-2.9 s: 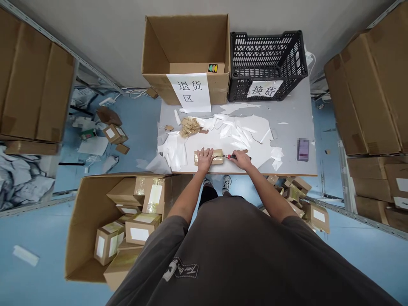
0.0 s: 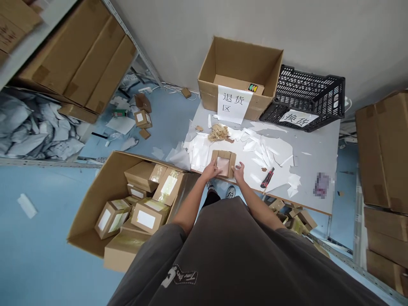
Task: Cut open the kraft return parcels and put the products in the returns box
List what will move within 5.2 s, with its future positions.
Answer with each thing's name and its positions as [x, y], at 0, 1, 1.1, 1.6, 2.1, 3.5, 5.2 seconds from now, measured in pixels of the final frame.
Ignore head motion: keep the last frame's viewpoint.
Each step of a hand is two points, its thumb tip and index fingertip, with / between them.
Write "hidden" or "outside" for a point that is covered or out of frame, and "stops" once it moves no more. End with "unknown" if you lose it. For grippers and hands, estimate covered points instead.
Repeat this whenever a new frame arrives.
small kraft parcel: [223, 164] [223, 163] [223, 163] [224, 161] [223, 162] [213, 158] [213, 158]
translucent white wrapping: [222, 166] [222, 166] [222, 166] [221, 158] [218, 158] [242, 165] hidden
left hand: [222, 173]/[220, 171] [227, 179]/[224, 162] [230, 177]/[223, 161] [233, 174]/[219, 160] [232, 175]/[219, 160] [233, 180]/[235, 169] [235, 172]/[237, 167]
right hand: [233, 166]/[238, 160] [228, 160]/[228, 147] [228, 161]/[228, 147] [223, 169]/[220, 156] [221, 164]/[221, 156] [242, 167]/[241, 160] [245, 174]/[246, 172]

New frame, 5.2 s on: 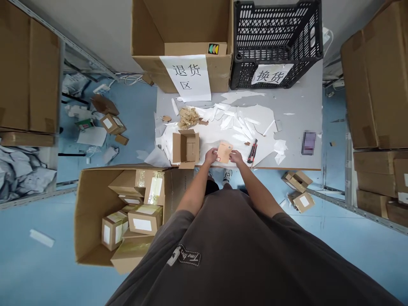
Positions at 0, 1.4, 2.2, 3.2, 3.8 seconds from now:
flat peach product box: [224, 153] [234, 133] [231, 132] [231, 133] [222, 134]
left hand: [218, 155]/[219, 150] [235, 146]/[230, 131] [238, 144]/[231, 128] [224, 143]/[219, 130] [226, 141]/[221, 128]
right hand: [228, 155]/[230, 152] [236, 146]/[240, 137] [234, 146]/[235, 136] [237, 141]/[239, 133] [234, 142]/[237, 129]

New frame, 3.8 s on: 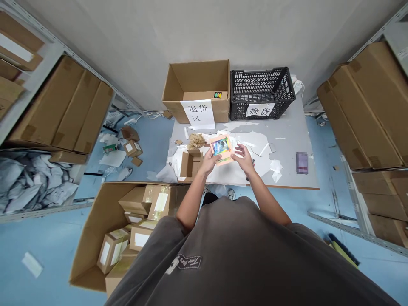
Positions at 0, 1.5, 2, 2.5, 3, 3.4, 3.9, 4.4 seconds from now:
small kraft parcel: [192, 165] [192, 165] [192, 165] [192, 165] [192, 165] [192, 165] [199, 167] [210, 165]
flat peach product box: [221, 150] [210, 84] [210, 94] hidden hidden hidden hidden hidden
translucent white wrapping: hidden hidden hidden [227, 171] [225, 171] [198, 168] [194, 165] [207, 165]
left hand: [224, 154]/[221, 146] [204, 76]/[200, 73] [206, 100]/[203, 97] [223, 170]/[219, 163] [219, 173]/[220, 172] [197, 173]/[198, 166] [194, 184]/[195, 180] [202, 182]/[204, 182]

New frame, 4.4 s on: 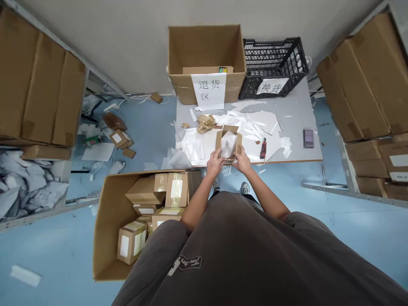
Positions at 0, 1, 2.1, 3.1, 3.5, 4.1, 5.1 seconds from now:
small kraft parcel: [228, 144] [367, 207] hidden hidden hidden hidden hidden
translucent white wrapping: [228, 144] [380, 210] hidden hidden hidden hidden hidden
taped kraft parcel with white label: [166, 219] [166, 219] [166, 219] [173, 219] [178, 213] [168, 213] [236, 143]
left hand: [224, 161]/[225, 161] [356, 202]/[371, 198] [191, 203]/[180, 195] [173, 217]/[158, 217] [173, 207]/[162, 211] [160, 210]/[147, 215] [238, 136]/[225, 132]
right hand: [232, 163]/[233, 156] [352, 211]/[373, 209] [207, 184]/[197, 169] [182, 227]/[169, 215] [189, 228]/[179, 212] [184, 226]/[171, 213] [239, 158]/[237, 141]

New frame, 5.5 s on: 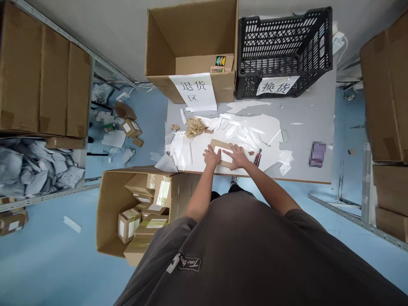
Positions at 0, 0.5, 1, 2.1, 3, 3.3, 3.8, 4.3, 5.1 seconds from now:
taped kraft parcel with white label: [223, 155] [222, 151] [227, 150] [226, 148] [218, 146] [215, 147] [214, 150] [213, 146] [222, 149]
left hand: [220, 149]/[208, 145] [215, 151]/[205, 143] [227, 169]/[224, 150] [227, 161]/[215, 145] [216, 158]/[210, 149] [214, 159]/[209, 148] [208, 148]/[206, 141] [209, 154]/[207, 145] [218, 162]/[212, 139]
right hand: [230, 170]/[223, 150] [228, 164]/[227, 145] [235, 158]/[237, 148] [227, 161]/[236, 142] [222, 157]/[228, 147] [219, 157]/[226, 146] [221, 142]/[225, 137] [218, 155]/[224, 141] [254, 156]/[259, 152]

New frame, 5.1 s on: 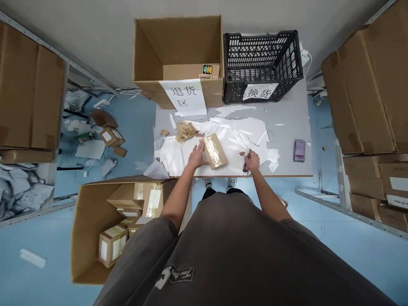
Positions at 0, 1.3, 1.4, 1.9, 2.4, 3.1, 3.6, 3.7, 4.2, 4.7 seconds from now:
red and black utility knife: [247, 162] [213, 143] [213, 144] hidden hidden [240, 149] [236, 147] [238, 150] [242, 158] [246, 170]
left hand: [212, 164]/[204, 142] [220, 162]/[209, 146] [219, 161]/[209, 146] [220, 162]/[211, 146] [221, 163]/[215, 146] [227, 164]/[219, 151] [228, 166]/[228, 157] [227, 168]/[227, 158] [227, 168]/[227, 151] [227, 167]/[227, 152]
right hand: [245, 156]/[249, 152] [213, 152]/[215, 145] [214, 154]/[215, 146] [225, 164]/[225, 157] [237, 171]/[234, 167] [232, 153]/[239, 149] [231, 153]/[235, 147] [234, 152]/[236, 151] [239, 158]/[240, 160] [238, 166]/[241, 170]

